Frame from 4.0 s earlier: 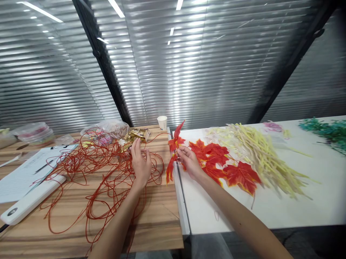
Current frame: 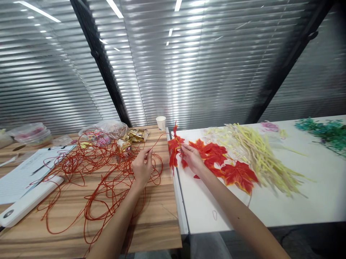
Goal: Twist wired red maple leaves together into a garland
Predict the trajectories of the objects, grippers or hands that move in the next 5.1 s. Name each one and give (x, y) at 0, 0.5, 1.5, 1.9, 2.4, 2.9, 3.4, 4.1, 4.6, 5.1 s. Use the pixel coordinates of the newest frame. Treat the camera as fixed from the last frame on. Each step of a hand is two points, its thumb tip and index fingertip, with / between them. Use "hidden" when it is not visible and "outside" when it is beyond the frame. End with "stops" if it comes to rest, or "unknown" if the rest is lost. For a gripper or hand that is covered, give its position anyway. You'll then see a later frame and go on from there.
right hand: (181, 148)/(181, 145) (180, 148)/(180, 145) (178, 155)/(178, 150) (177, 156)/(179, 152) (179, 155)/(181, 153) (181, 153)/(183, 150) (179, 158)/(179, 152) (178, 154)/(178, 150) (179, 152)/(179, 148) (181, 149)/(181, 145)

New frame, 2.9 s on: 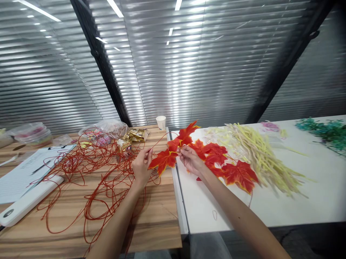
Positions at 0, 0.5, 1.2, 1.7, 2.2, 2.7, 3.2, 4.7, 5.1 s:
red maple leaf sprig: (172, 148) (172, 150) (172, 148) (172, 149) (173, 147) (175, 146) (176, 147) hidden (181, 150)
left hand: (152, 153)/(152, 150) (152, 153)/(152, 150) (154, 153)/(154, 150) (154, 154)/(154, 151) (155, 154)/(155, 151) (158, 156)/(157, 153) (155, 161)/(158, 154) (158, 156)/(158, 153) (160, 157)/(159, 154)

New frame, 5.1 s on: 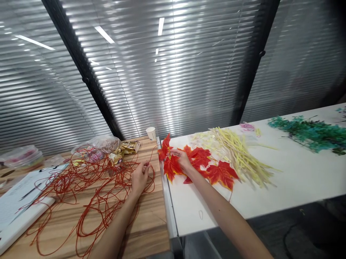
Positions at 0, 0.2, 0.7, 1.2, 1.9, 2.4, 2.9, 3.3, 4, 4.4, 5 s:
red maple leaf sprig: (168, 158) (169, 157) (171, 156) (162, 161) (160, 162) (159, 165) (158, 169) stops
left hand: (149, 166)/(149, 163) (149, 167)/(149, 164) (149, 167)/(150, 163) (146, 166)/(148, 162) (146, 165)/(147, 162) (151, 169)/(154, 166) (152, 170)/(154, 168) (152, 170)/(152, 169) stops
right hand: (171, 155)/(169, 151) (172, 154)/(170, 151) (179, 156)/(174, 152) (176, 150)/(176, 149) (171, 152)/(171, 151) (164, 164)/(159, 159) (160, 169)/(152, 165) (160, 168)/(154, 167) stops

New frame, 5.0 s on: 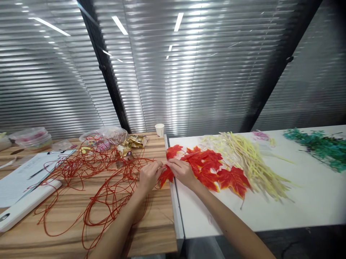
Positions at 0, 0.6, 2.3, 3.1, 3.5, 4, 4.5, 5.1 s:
red maple leaf sprig: (169, 167) (169, 166) (169, 173) (170, 173) (176, 172) (186, 176) (187, 179) (182, 193)
tangle of red wire: (103, 178) (103, 177) (107, 187) (98, 185) (93, 178) (88, 166) (98, 168) (96, 179)
left hand: (163, 167)/(162, 166) (163, 168)/(162, 168) (149, 254)/(154, 239) (145, 188)/(150, 174) (116, 185)/(125, 174) (94, 175)/(102, 166) (114, 188)/(120, 169) (134, 157)/(136, 144)
right hand: (171, 165)/(166, 165) (171, 165)/(167, 164) (170, 165)/(165, 164) (173, 164)/(169, 163) (184, 156)/(182, 155) (199, 146)/(198, 147) (191, 148)/(189, 148) (182, 156)/(178, 154)

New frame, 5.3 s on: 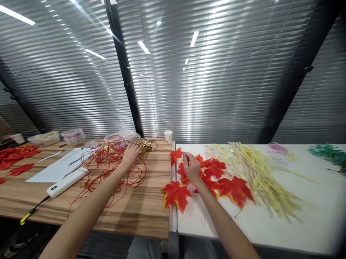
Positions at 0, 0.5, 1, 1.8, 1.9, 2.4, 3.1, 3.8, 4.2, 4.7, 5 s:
red maple leaf sprig: (178, 191) (178, 191) (180, 192) (188, 192) (190, 189) (189, 194) (187, 199) (185, 208) (185, 202) (185, 193) (188, 191)
tangle of red wire: (112, 165) (112, 165) (104, 172) (103, 176) (100, 175) (114, 164) (122, 164) (131, 165) (129, 166) (123, 167) (119, 167)
left hand: (139, 152)/(140, 150) (124, 147)/(127, 145) (115, 148)/(116, 147) (122, 160)/(126, 156) (121, 159)/(122, 161) (119, 123)/(121, 126) (127, 114)/(128, 118) (168, 164)/(169, 161) (153, 161)/(154, 161) (140, 155)/(141, 151) (134, 155)/(135, 152)
right hand: (184, 157)/(182, 155) (195, 151)/(193, 152) (197, 151)/(195, 151) (205, 152)/(203, 154) (208, 153)/(206, 155) (199, 152)/(197, 153) (189, 154)/(188, 154) (176, 158)/(172, 157) (181, 154)/(178, 156) (192, 149)/(190, 150) (196, 148)/(194, 149)

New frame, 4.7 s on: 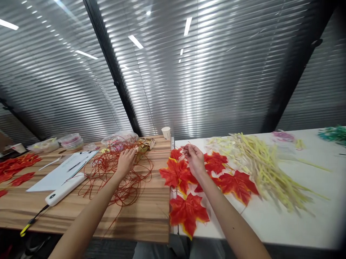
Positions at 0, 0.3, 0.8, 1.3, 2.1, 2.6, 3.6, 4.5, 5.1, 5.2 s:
red maple leaf sprig: (184, 194) (186, 192) (188, 191) (189, 186) (189, 186) (191, 192) (185, 207) (191, 195) (196, 188) (198, 184)
tangle of red wire: (118, 171) (115, 171) (112, 172) (113, 170) (119, 174) (120, 172) (118, 174) (114, 169) (113, 166) (109, 166)
single red maple leaf: hidden hidden hidden hidden hidden hidden (115, 184) (104, 187) (104, 186) (99, 192)
left hand: (136, 156)/(137, 152) (130, 157)/(132, 153) (130, 158)/(129, 156) (128, 160)/(130, 155) (126, 160)/(130, 157) (123, 150)/(124, 149) (148, 163)/(151, 159) (138, 158)/(142, 154) (135, 156)/(137, 155) (133, 157)/(135, 155)
right hand: (189, 146)/(187, 147) (193, 144)/(191, 145) (194, 145)/(193, 146) (199, 144)/(198, 144) (193, 146)/(192, 144) (186, 150)/(185, 151) (179, 155)/(178, 156) (193, 147)/(193, 148) (204, 143)/(204, 146) (211, 141)/(211, 145)

